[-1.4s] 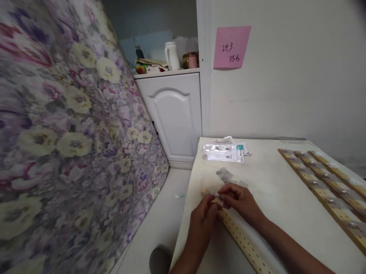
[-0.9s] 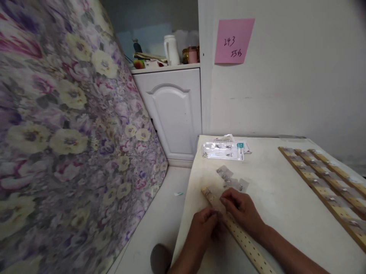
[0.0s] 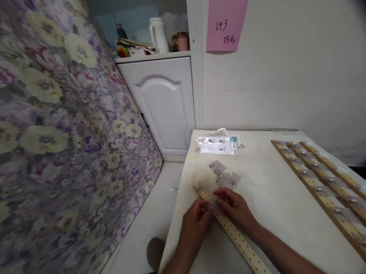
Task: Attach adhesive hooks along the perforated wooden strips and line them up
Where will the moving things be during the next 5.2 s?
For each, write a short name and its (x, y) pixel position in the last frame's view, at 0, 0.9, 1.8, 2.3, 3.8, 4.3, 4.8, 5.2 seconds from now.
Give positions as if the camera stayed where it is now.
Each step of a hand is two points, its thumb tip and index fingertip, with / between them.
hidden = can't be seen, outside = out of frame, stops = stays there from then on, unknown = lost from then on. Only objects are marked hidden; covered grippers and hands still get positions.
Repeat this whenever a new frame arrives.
left hand: (211, 212)/(210, 206) (201, 218)/(207, 210) (198, 222)/(206, 204) (198, 222)/(206, 204) (200, 216)/(207, 204) (199, 215)/(204, 212) (216, 228)/(218, 235) (217, 228)/(222, 234)
right hand: (218, 201)/(215, 195) (216, 196)/(212, 192) (216, 195)/(213, 192) (217, 195)/(213, 191) (217, 196)/(216, 191) (236, 182)/(234, 180) (239, 179)/(236, 173) (240, 179)/(241, 178)

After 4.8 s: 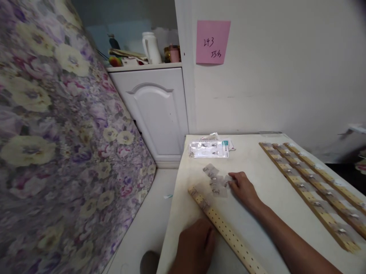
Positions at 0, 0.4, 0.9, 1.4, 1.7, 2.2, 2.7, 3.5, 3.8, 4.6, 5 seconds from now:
clear adhesive hook: (228, 180) (229, 183) (227, 209) (221, 217) (220, 218) (220, 220) stops
clear adhesive hook: (220, 190) (220, 190) (220, 190) (220, 190) (220, 190) (220, 190) (220, 190) (220, 190) (220, 190) (230, 196) (246, 241)
left hand: (211, 231)/(214, 238) (213, 231)/(217, 236) (213, 242)/(214, 253) (210, 246)/(215, 227) (208, 245)/(215, 225) (206, 247)/(216, 223) (209, 242)/(217, 225) (208, 242)/(215, 226) (209, 242)/(213, 241) (210, 243)/(210, 251) (225, 266)/outside
right hand: (232, 182)/(229, 175) (233, 181)/(234, 180) (230, 206)/(227, 201) (224, 215)/(223, 212) (223, 215)/(223, 211) (225, 215)/(224, 212) (225, 215)/(224, 211) (227, 209)/(225, 205) (231, 194)/(230, 192) (236, 191)/(236, 189) (248, 221)/(245, 221)

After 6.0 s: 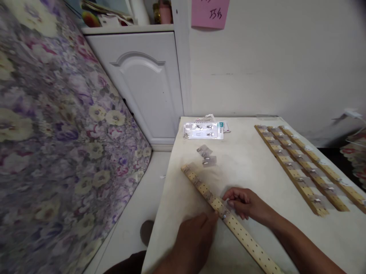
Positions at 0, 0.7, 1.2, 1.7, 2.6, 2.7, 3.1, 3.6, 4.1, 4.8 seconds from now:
clear adhesive hook: (210, 161) (210, 161) (210, 161) (210, 161) (210, 159) (209, 160) (213, 159) (228, 160) (257, 202) (248, 230)
left hand: (210, 228)/(218, 214) (213, 228)/(219, 214) (214, 227)/(221, 213) (211, 226)/(219, 213) (206, 227)/(211, 224) (206, 226)/(211, 224) (205, 225)/(211, 222) (205, 225)/(211, 226) (210, 231)/(212, 232) (234, 265)/(239, 242)
right hand: (228, 202)/(225, 202) (228, 203)/(225, 203) (226, 206)/(226, 203) (226, 206)/(225, 202) (211, 163)/(213, 154) (211, 163)/(212, 155) (216, 161)/(219, 161) (232, 158)/(233, 156) (257, 196)/(257, 199) (249, 221)/(247, 222)

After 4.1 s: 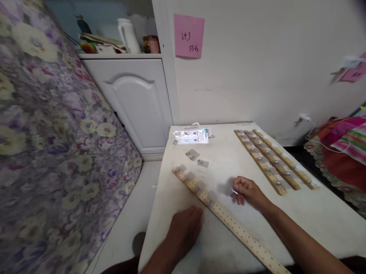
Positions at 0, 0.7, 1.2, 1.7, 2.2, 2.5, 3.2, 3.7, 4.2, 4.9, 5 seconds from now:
clear adhesive hook: (233, 190) (228, 212) (229, 214) (228, 214) (227, 214) stops
left hand: (198, 218)/(200, 220) (217, 241)/(221, 222) (218, 240)/(221, 221) (217, 241)/(222, 218) (216, 241)/(223, 218) (215, 241)/(223, 217) (215, 241)/(223, 219) (216, 241)/(223, 218) (220, 237)/(222, 219) (217, 237)/(219, 224) (216, 240)/(218, 223)
right hand: (233, 185)/(234, 188) (228, 206)/(227, 207) (231, 209)/(229, 205) (229, 207)/(229, 205) (228, 208)/(229, 207) (229, 208)/(229, 207) (228, 210)/(229, 207) (229, 206)/(228, 204) (225, 179)/(225, 181) (216, 165)/(214, 164) (213, 163)/(212, 160)

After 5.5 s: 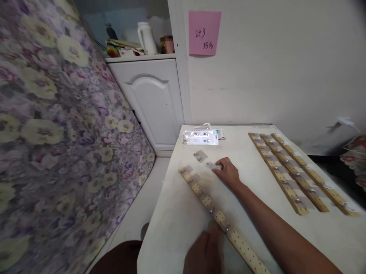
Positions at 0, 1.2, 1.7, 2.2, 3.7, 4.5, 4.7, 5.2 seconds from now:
clear adhesive hook: (212, 165) (255, 202) (262, 215) (253, 246) (248, 247) stops
left hand: (212, 250)/(218, 234) (215, 250)/(221, 236) (220, 260)/(226, 247) outside/(238, 258) (231, 272)/(245, 252) stops
right hand: (216, 169)/(217, 166) (266, 202)/(263, 202) (273, 216)/(272, 220) (257, 243)/(254, 237) (253, 240)/(250, 237) (254, 241)/(252, 239) (253, 241)/(252, 240) (251, 244)/(251, 237)

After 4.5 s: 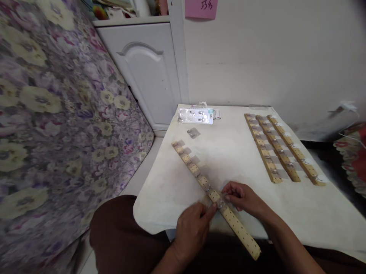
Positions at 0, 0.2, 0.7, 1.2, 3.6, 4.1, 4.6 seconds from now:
clear adhesive hook: (193, 132) (193, 132) (193, 132) (193, 132) (186, 130) (204, 147) (237, 179)
clear adhesive hook: hidden hidden hidden hidden (187, 137) (205, 150) (232, 171)
right hand: (225, 198)/(225, 197) (225, 197)/(225, 197) (223, 200)/(225, 196) (223, 199)/(224, 195) (195, 133)/(194, 130) unknown

